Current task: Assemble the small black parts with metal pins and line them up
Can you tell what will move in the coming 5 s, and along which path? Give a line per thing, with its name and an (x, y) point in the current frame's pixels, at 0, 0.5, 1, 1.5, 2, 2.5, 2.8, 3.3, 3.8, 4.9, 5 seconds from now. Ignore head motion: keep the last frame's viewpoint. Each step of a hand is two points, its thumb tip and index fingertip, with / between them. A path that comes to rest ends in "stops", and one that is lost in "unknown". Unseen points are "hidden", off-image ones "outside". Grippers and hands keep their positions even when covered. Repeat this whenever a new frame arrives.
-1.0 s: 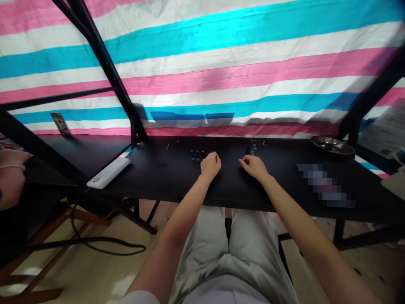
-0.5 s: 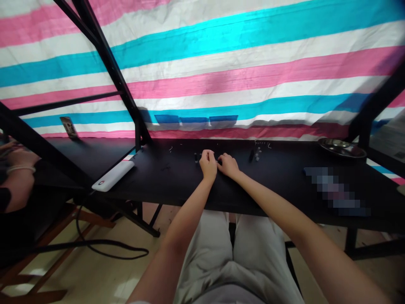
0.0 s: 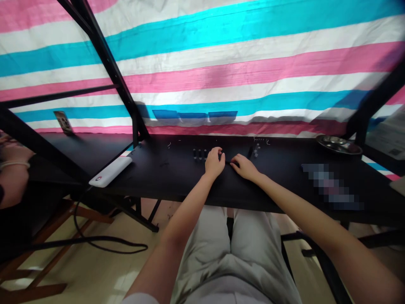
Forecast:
small black part with metal pin: (220, 157) (234, 156) (232, 157) (231, 158) (232, 162) (231, 162) (232, 161) (233, 163) (235, 163) (253, 155) (253, 155)
left hand: (222, 154)/(223, 150) (229, 155)/(231, 156) (227, 153)/(227, 160) (226, 153)/(226, 161) (227, 156)/(226, 163) (227, 157)/(226, 164) (226, 156)/(225, 162) (229, 162)/(232, 160) stops
right hand: (231, 164)/(231, 164) (241, 158)/(237, 157) (239, 159)/(234, 159) (238, 160)/(234, 160) (237, 163)/(235, 163) (235, 166)/(233, 164) (238, 164)/(238, 164) (236, 165)/(235, 163) (237, 165)/(235, 164) (251, 158)/(252, 159) (250, 158)/(252, 159)

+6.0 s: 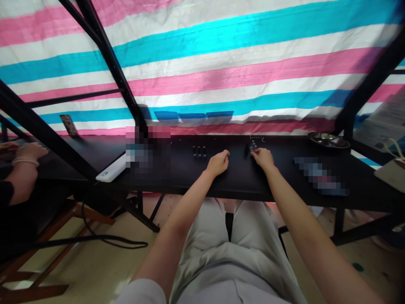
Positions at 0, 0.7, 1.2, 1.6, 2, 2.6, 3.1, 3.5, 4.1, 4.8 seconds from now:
small black part with metal pin: (204, 152) (204, 150) (204, 149) (225, 153) (229, 157) (229, 157) (229, 156) (230, 156) (231, 159) (251, 153)
left hand: (227, 158)/(230, 156) (211, 151)/(207, 143) (208, 151)/(209, 149) (223, 153)/(226, 153) (227, 154)/(228, 156) (226, 154)/(226, 154) (224, 152)/(225, 153) (224, 153)/(225, 155) (232, 158)/(229, 158) (224, 156)/(225, 155)
right hand: (252, 153)/(253, 154) (259, 150)/(259, 151) (258, 149)/(258, 150) (239, 155)/(237, 153) (232, 159)/(231, 157) (232, 159)/(232, 158) (233, 160)/(233, 160) (235, 160)/(234, 159) (233, 160)/(230, 159) (249, 155)/(252, 157)

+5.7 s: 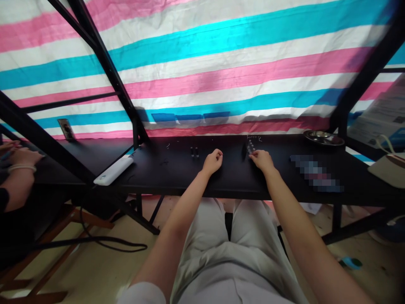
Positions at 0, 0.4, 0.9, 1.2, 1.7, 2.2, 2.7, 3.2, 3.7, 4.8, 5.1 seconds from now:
small black part with metal pin: (197, 152) (197, 152) (197, 152) (197, 152) (211, 155) (226, 156) (226, 155) (226, 158) stops
left hand: (221, 157)/(223, 156) (221, 157)/(223, 156) (207, 152)/(193, 141) (206, 152)/(198, 143) (212, 148)/(214, 150) (224, 152)/(225, 153) (223, 151)/(224, 152) (224, 152)/(224, 154) (223, 151)/(223, 154) (225, 154)/(223, 158) (227, 154)/(223, 159)
right hand: (250, 156)/(251, 156) (249, 157)/(252, 156) (259, 153)/(257, 153) (258, 153)/(256, 153) (244, 154)/(239, 152) (229, 159)/(230, 158) (229, 159)/(229, 159) (230, 161)/(231, 162) stops

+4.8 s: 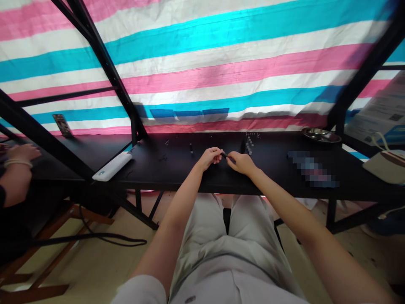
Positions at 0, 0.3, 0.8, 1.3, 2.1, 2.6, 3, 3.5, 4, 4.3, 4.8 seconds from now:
small black part with metal pin: (225, 155) (225, 156) (226, 157) (246, 152) (247, 153) stops
small black part with metal pin: (191, 149) (191, 149) (191, 149) (191, 149) (191, 149) (191, 149) (191, 149) (193, 148) (195, 148) (208, 149) (220, 156)
left hand: (224, 150)/(221, 154) (225, 150)/(222, 155) (227, 154)/(224, 157) (219, 152)/(218, 155) (219, 152)/(218, 156) (219, 152)/(218, 156) (224, 157)/(223, 159) (199, 139)/(199, 128) (197, 147)/(195, 148) (210, 149)/(208, 151) (219, 152)/(218, 154)
right hand: (228, 159)/(228, 159) (227, 159)/(228, 159) (227, 161)/(227, 161) (245, 155)/(247, 157) (243, 155)/(244, 155) (250, 155)/(251, 156) (249, 156)/(252, 156) (254, 152)/(254, 152) (259, 149)/(257, 149) (262, 147)/(259, 146) (243, 152)/(241, 149)

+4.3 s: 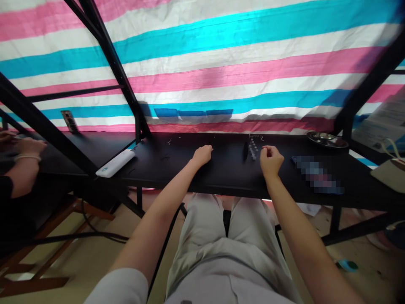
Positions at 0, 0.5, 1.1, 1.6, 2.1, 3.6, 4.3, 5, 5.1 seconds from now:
small black part with metal pin: (211, 149) (223, 157) (229, 160) (228, 159) (228, 154) (234, 160) (247, 159) (250, 159) (251, 159)
left hand: (213, 150)/(211, 151) (222, 152)/(220, 155) (228, 158)/(224, 157) (227, 155)/(223, 156) (223, 152)/(219, 154) (226, 161)/(225, 159) stops
right hand: (266, 149)/(263, 148) (246, 154)/(244, 151) (231, 161)/(231, 160) (231, 160)/(231, 159) (235, 158)/(234, 156) (234, 164)/(234, 161) (246, 160)/(249, 162) (251, 161)/(254, 162) (250, 160)/(254, 161)

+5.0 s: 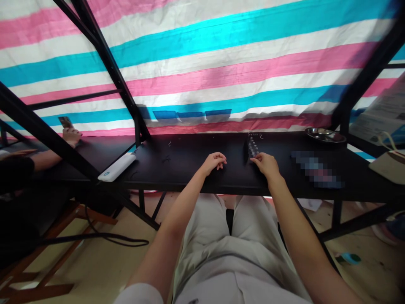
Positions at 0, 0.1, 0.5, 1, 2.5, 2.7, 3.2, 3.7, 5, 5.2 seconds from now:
thin black rod piece: hidden hidden (246, 150) (246, 150) (239, 152) (239, 152) (242, 155) (240, 156) (231, 156) (206, 143)
left hand: (226, 160)/(225, 160) (225, 160)/(225, 160) (226, 161)/(225, 160) (238, 162)/(247, 149) (236, 153)/(236, 151) (235, 153)/(236, 151) (239, 157)/(242, 151) (235, 155)/(239, 153) (237, 159)/(234, 159) (212, 145)/(209, 147)
right hand: (251, 159)/(255, 160) (251, 159)/(255, 160) (251, 161)/(256, 160) (252, 160)/(256, 160) (243, 162)/(243, 163) (243, 163)/(243, 163) (243, 161)/(244, 162) (244, 160)/(244, 161) (237, 164)/(237, 161) (238, 163)/(236, 162)

